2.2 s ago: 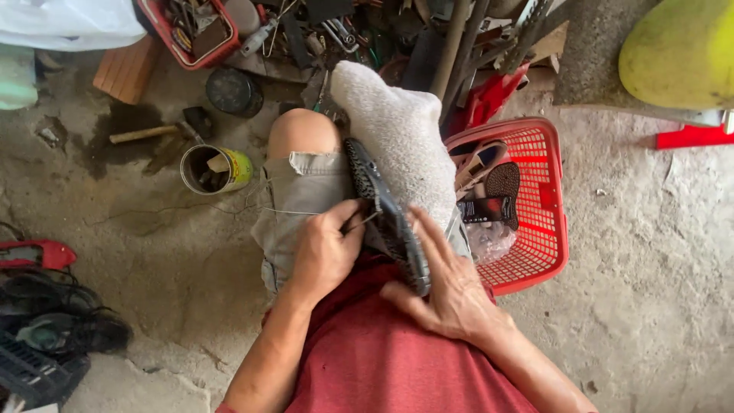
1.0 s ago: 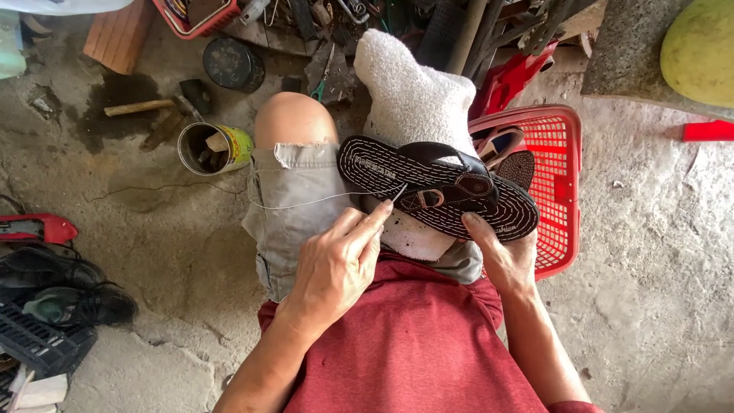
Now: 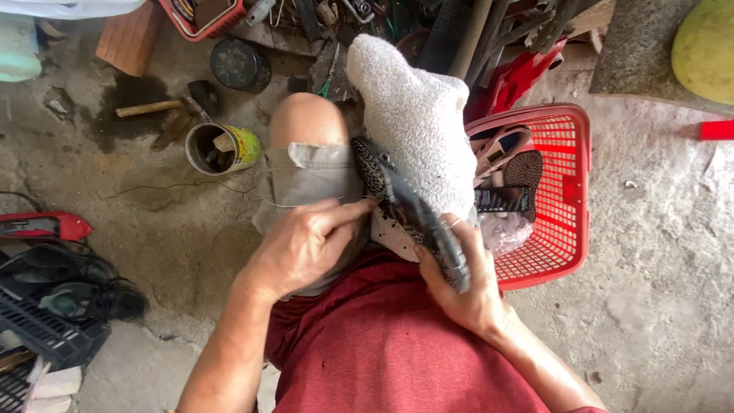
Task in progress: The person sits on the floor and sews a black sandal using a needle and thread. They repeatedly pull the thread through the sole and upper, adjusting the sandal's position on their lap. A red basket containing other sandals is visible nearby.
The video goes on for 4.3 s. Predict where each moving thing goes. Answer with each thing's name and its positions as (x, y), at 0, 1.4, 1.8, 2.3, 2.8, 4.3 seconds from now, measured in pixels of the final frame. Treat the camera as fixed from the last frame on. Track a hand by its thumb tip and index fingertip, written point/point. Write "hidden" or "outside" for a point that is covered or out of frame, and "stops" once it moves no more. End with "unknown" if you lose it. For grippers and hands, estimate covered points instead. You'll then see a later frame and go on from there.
black sandal with white stitching: (411, 212) (343, 216) (353, 217) (348, 222) (388, 209) (418, 203)
sewing awl needle: (374, 203) hidden hidden (286, 206) (354, 227) (369, 203)
white sewing thread: (315, 202) (389, 202) (380, 184) (383, 195) (349, 224) (297, 201)
left hand: (348, 223)/(373, 207) (314, 193)/(325, 196) (330, 195)/(331, 200) (314, 219)/(274, 226) (386, 241)/(358, 229) (360, 198)/(355, 192)
right hand: (422, 255)/(443, 216) (407, 215)/(405, 215) (399, 197)/(390, 185) (395, 204)/(389, 174) (505, 323)/(494, 291) (425, 232)/(431, 219)

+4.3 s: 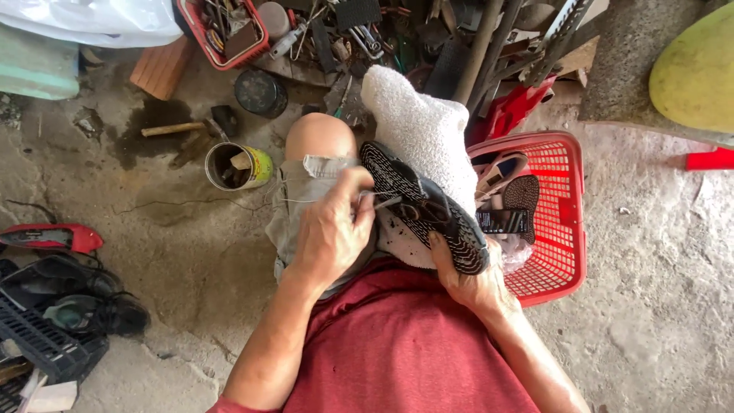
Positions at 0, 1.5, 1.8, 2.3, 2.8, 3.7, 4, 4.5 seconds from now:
black sandal with white stitching: (424, 206) (376, 218) (396, 218) (409, 217) (443, 203) (442, 208) (423, 223) (402, 220)
sewing awl needle: (381, 204) hidden (363, 229) (384, 230) (394, 208) (412, 218) (393, 218) hidden
white sewing thread: (315, 201) (395, 215) (311, 217) (316, 217) (437, 208) stops
left hand: (373, 199)/(368, 193) (342, 221)/(338, 189) (363, 227)/(370, 217) (378, 223)/(385, 227) (370, 249)/(384, 222) (391, 254)/(409, 227) (366, 246)/(390, 230) (367, 229)/(379, 225)
right hand: (431, 233)/(436, 222) (401, 346)/(406, 235) (397, 280)/(425, 223) (415, 258)/(426, 253) (467, 238)/(464, 241) (468, 241)/(464, 236) (433, 262)/(444, 232) (410, 271)/(423, 220)

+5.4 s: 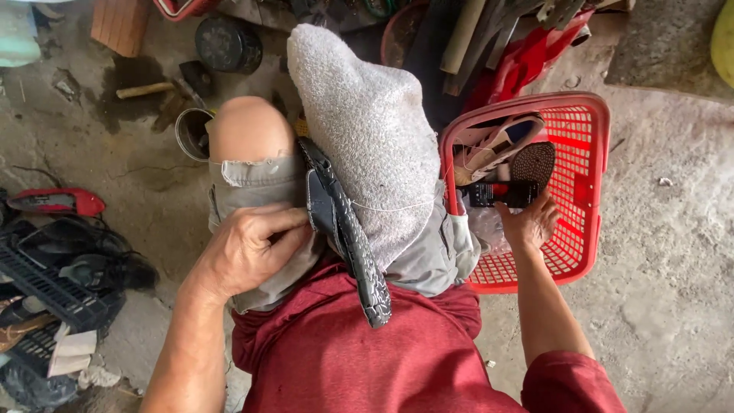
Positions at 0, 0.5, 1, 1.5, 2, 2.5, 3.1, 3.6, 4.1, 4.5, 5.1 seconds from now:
black sandal with white stitching: (342, 227) (344, 228) (344, 227) (322, 234) (319, 236) (324, 241) (307, 247) (295, 242) (318, 245) (328, 254) (362, 221)
sewing awl needle: hidden hidden hidden hidden hidden hidden hidden (208, 241) (266, 263) (292, 255) (289, 249)
white sewing thread: (388, 209) (388, 209) (388, 209) (388, 209) (371, 226) (364, 213) (340, 213) (335, 221) (365, 311) (271, 217) (271, 213)
left hand: (305, 229)/(318, 226) (307, 229)/(321, 224) (308, 229)/(320, 225) (284, 228)/(298, 222) (282, 232)/(290, 223) (288, 230)/(285, 242) (274, 236)/(276, 255) (237, 256)/(198, 263) (305, 268)/(287, 254) (315, 259)/(298, 256) (293, 238)/(295, 232)
right hand: (499, 206)/(548, 190) (542, 198)/(548, 192) (545, 213)/(549, 198) (408, 223)/(397, 202) (357, 257)/(355, 250) (343, 263)/(334, 247) (345, 241)/(336, 220) (352, 256)/(343, 238) (339, 385)/(357, 380) (329, 302)/(348, 253) (375, 243)/(374, 237)

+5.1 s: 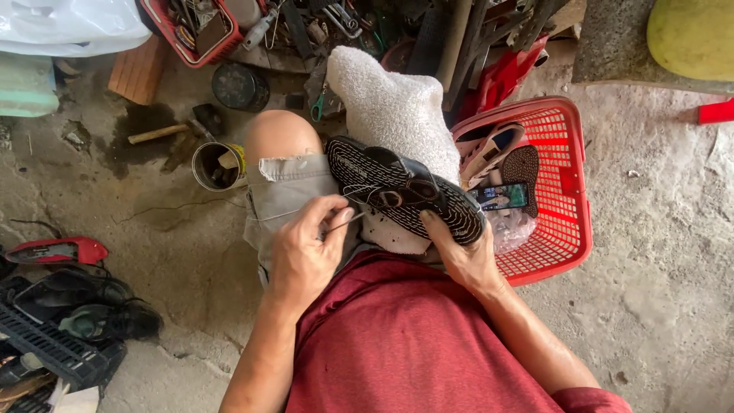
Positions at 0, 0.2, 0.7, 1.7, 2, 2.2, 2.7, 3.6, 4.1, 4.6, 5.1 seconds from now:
black sandal with white stitching: (406, 189) (399, 196) (395, 202) (391, 203) (399, 201) stops
sewing awl needle: (342, 224) (364, 204) (362, 212) (335, 222) (344, 217) (352, 226) (347, 219) (367, 234) (377, 242) stops
white sewing thread: (310, 208) (286, 212) (295, 210) (349, 196) (350, 198) (348, 200) (351, 202) (319, 209) (299, 225) (492, 212) (295, 226)
left hand: (345, 214)/(346, 208) (356, 199)/(356, 184) (355, 208)/(357, 193) (348, 204)/(336, 216) (336, 210)/(343, 206) (340, 216)/(356, 215) (342, 234)/(351, 231) (206, 237)/(200, 221) (365, 231)/(379, 215) (365, 226)/(381, 209) (367, 225)/(382, 208)
right hand: (420, 207)/(417, 203) (416, 219)/(420, 204) (410, 230)/(414, 203) (412, 235)/(411, 203) (418, 227)/(420, 207) (419, 227)/(420, 209) (421, 229)/(422, 212) (422, 225)/(423, 209) (406, 256)/(421, 225) (546, 213)/(530, 237) (431, 299)/(427, 226)

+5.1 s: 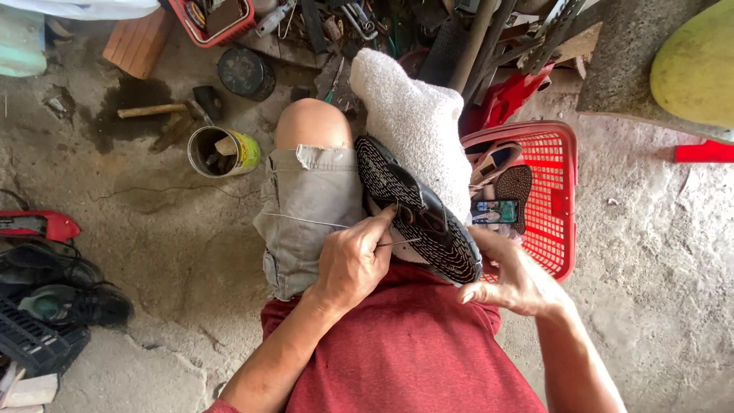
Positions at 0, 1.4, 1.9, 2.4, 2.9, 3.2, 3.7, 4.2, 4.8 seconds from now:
black sandal with white stitching: (419, 210) (433, 213) (418, 209) (415, 209) (442, 206) (442, 208) (441, 207) (442, 207) (418, 221)
sewing awl needle: (395, 242) (415, 233) (384, 215) (395, 216) (407, 216) (421, 224) (423, 226) (421, 225) (393, 209)
white sewing thread: (310, 220) (325, 213) (307, 218) (324, 217) (343, 217) stops
left hand: (382, 226)/(399, 211) (416, 238)/(412, 218) (397, 215)/(384, 207) (388, 230)/(400, 225) (379, 264)/(384, 225) (403, 262)/(414, 231) (413, 269)/(416, 229) (407, 262)/(415, 230) (374, 230)/(390, 218)
right hand: (446, 305)/(441, 233) (444, 239)/(452, 216) (428, 242)/(437, 220) (432, 244)/(438, 221) (471, 244)/(471, 225) (471, 243)/(470, 230) (472, 240)/(471, 222) (469, 240)/(469, 220) (431, 264)/(438, 225)

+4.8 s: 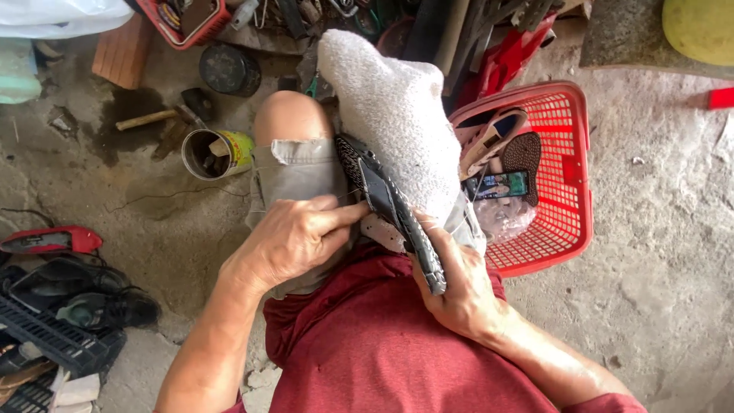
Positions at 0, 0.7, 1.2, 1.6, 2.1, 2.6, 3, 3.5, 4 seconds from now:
black sandal with white stitching: (393, 212) (332, 213) (323, 211) (323, 211) (324, 211) (351, 214) (350, 219) (333, 224) (357, 217)
sewing awl needle: (367, 202) hidden hidden hidden hidden hidden hidden (246, 225) (318, 228)
white sewing thread: (309, 217) (309, 217) (362, 203) (362, 215) (369, 214) (379, 211) (366, 205) (361, 205) (428, 266)
left hand: (348, 225)/(366, 211) (309, 209)/(302, 220) (306, 196)/(305, 213) (304, 198)/(299, 214) (307, 196)/(300, 215) (315, 213)/(311, 227) (330, 220)/(328, 209) (277, 230)/(235, 246) (354, 244)/(320, 238)
right hand: (411, 256)/(414, 214) (445, 216)/(449, 225) (379, 214)/(374, 210) (371, 234)/(363, 219) (370, 246)/(363, 224) (427, 218)/(411, 222) (375, 208)/(363, 191) (389, 211)/(376, 200) (437, 314)/(428, 287)

